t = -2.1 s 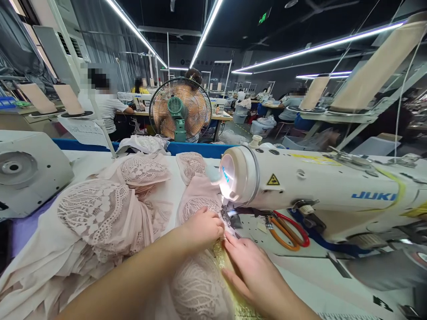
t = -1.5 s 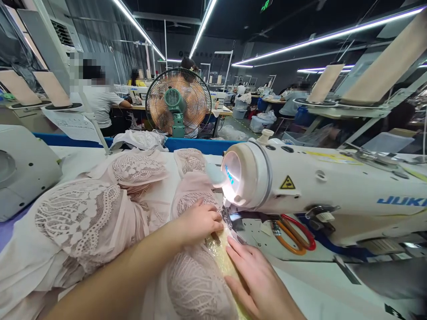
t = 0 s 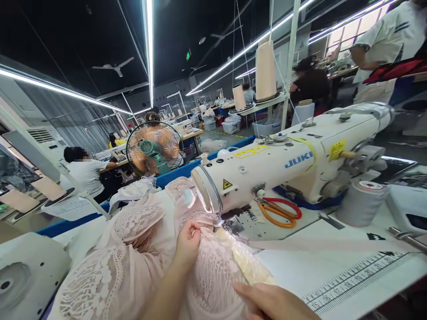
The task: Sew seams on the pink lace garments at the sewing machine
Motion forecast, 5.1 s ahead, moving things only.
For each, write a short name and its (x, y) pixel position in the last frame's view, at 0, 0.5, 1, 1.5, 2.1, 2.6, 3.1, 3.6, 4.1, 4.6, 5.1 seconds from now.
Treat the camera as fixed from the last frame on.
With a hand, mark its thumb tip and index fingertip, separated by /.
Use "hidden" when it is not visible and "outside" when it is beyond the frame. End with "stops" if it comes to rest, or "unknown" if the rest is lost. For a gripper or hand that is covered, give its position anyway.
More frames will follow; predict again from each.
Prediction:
pink lace bra garment: (204, 249) (214, 260) (214, 257) (215, 254) (214, 253) (213, 250) (212, 248) (207, 240) (209, 234) (208, 229) (208, 231)
left hand: (201, 230)/(202, 232) (219, 266)/(220, 259) (233, 260)/(232, 249) (243, 260)/(233, 241) (241, 256)/(232, 236) (234, 250)/(225, 231) (253, 317)/(224, 247) (223, 280)/(209, 236) (206, 257)/(199, 223) (202, 242)/(195, 217) (257, 295)/(249, 262)

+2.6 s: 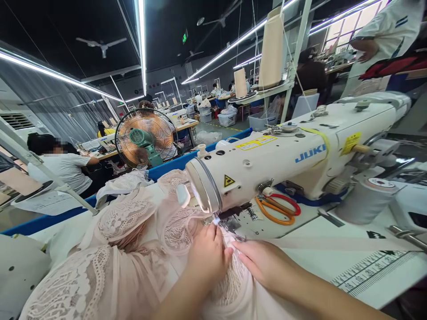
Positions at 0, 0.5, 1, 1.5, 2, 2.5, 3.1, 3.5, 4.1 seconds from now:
pink lace bra garment: (207, 249) (206, 247) (201, 238) (203, 232) (202, 226) (202, 228) (196, 220) (190, 211) (184, 203)
left hand: (229, 248)/(220, 227) outside/(219, 245) (217, 281)/(203, 233) (199, 256)/(193, 220) (195, 240)/(188, 213) (254, 297)/(245, 261) (242, 283)/(241, 260) (230, 270)/(236, 254) (221, 248)/(226, 241)
right hand: (239, 250)/(235, 257) (257, 271)/(255, 277) (250, 258)/(238, 253) (255, 257)/(225, 233) (260, 266)/(229, 238) (288, 306)/(273, 299) (267, 279)/(253, 275) (253, 262)/(239, 254) (239, 252)/(229, 235)

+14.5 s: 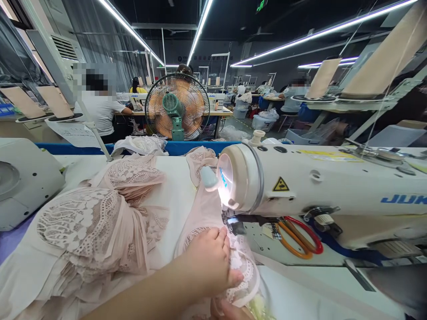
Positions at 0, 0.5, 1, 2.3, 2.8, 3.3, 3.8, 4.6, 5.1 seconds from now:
pink lace bra garment: (210, 253) (210, 250) (204, 252) (200, 259) (196, 256) (194, 252) (189, 247) (198, 252) (199, 245)
left hand: (243, 281)/(230, 239) (237, 274)/(227, 235) (221, 295)/(235, 286) (212, 272)/(227, 256) (220, 254)/(226, 252) (218, 241)/(222, 238) (206, 233)/(216, 221) (232, 249)/(219, 236) (219, 237)/(209, 228)

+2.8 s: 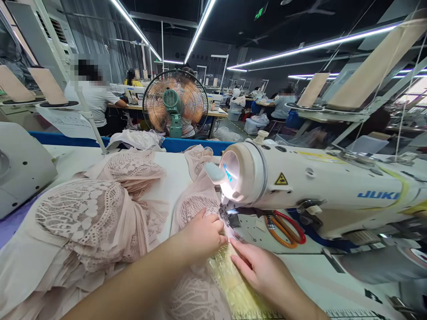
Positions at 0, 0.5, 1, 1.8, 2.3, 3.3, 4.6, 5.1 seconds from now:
pink lace bra garment: (195, 247) (193, 243) (189, 239) (200, 241) (200, 236) (201, 234) (203, 227) (202, 225)
left hand: (218, 244)/(223, 243) (217, 233)/(220, 230) (205, 226)/(215, 215) (233, 238)/(220, 227) (220, 228)/(210, 220) (224, 235)/(223, 221) (220, 231)/(219, 233) (231, 285)/(220, 231)
right hand: (235, 254)/(227, 242) (230, 248)/(226, 228) (233, 250)/(227, 231) (233, 283)/(222, 256) (237, 276)/(221, 257) (244, 267)/(229, 244) (235, 252)/(225, 233) (245, 262)/(230, 251)

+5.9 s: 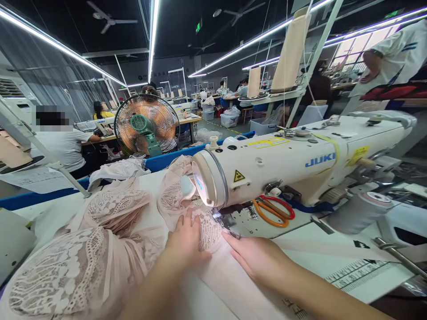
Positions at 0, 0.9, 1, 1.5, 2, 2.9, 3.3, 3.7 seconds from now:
pink lace bra garment: (204, 233) (200, 223) (200, 222) (197, 222) (193, 212) (184, 197) (184, 195) (183, 193)
left hand: (207, 257)/(197, 217) (192, 227)/(188, 203) (188, 221)/(190, 203) (246, 299)/(239, 281) (224, 269)/(226, 254) (217, 246)/(222, 239) (212, 242)/(217, 234) (207, 234)/(213, 225)
right hand: (235, 250)/(223, 234) (238, 257)/(228, 244) (242, 258)/(230, 249) (287, 301)/(257, 288) (263, 273)/(240, 261) (257, 259)/(227, 236) (264, 268)/(224, 232) (248, 260)/(227, 236)

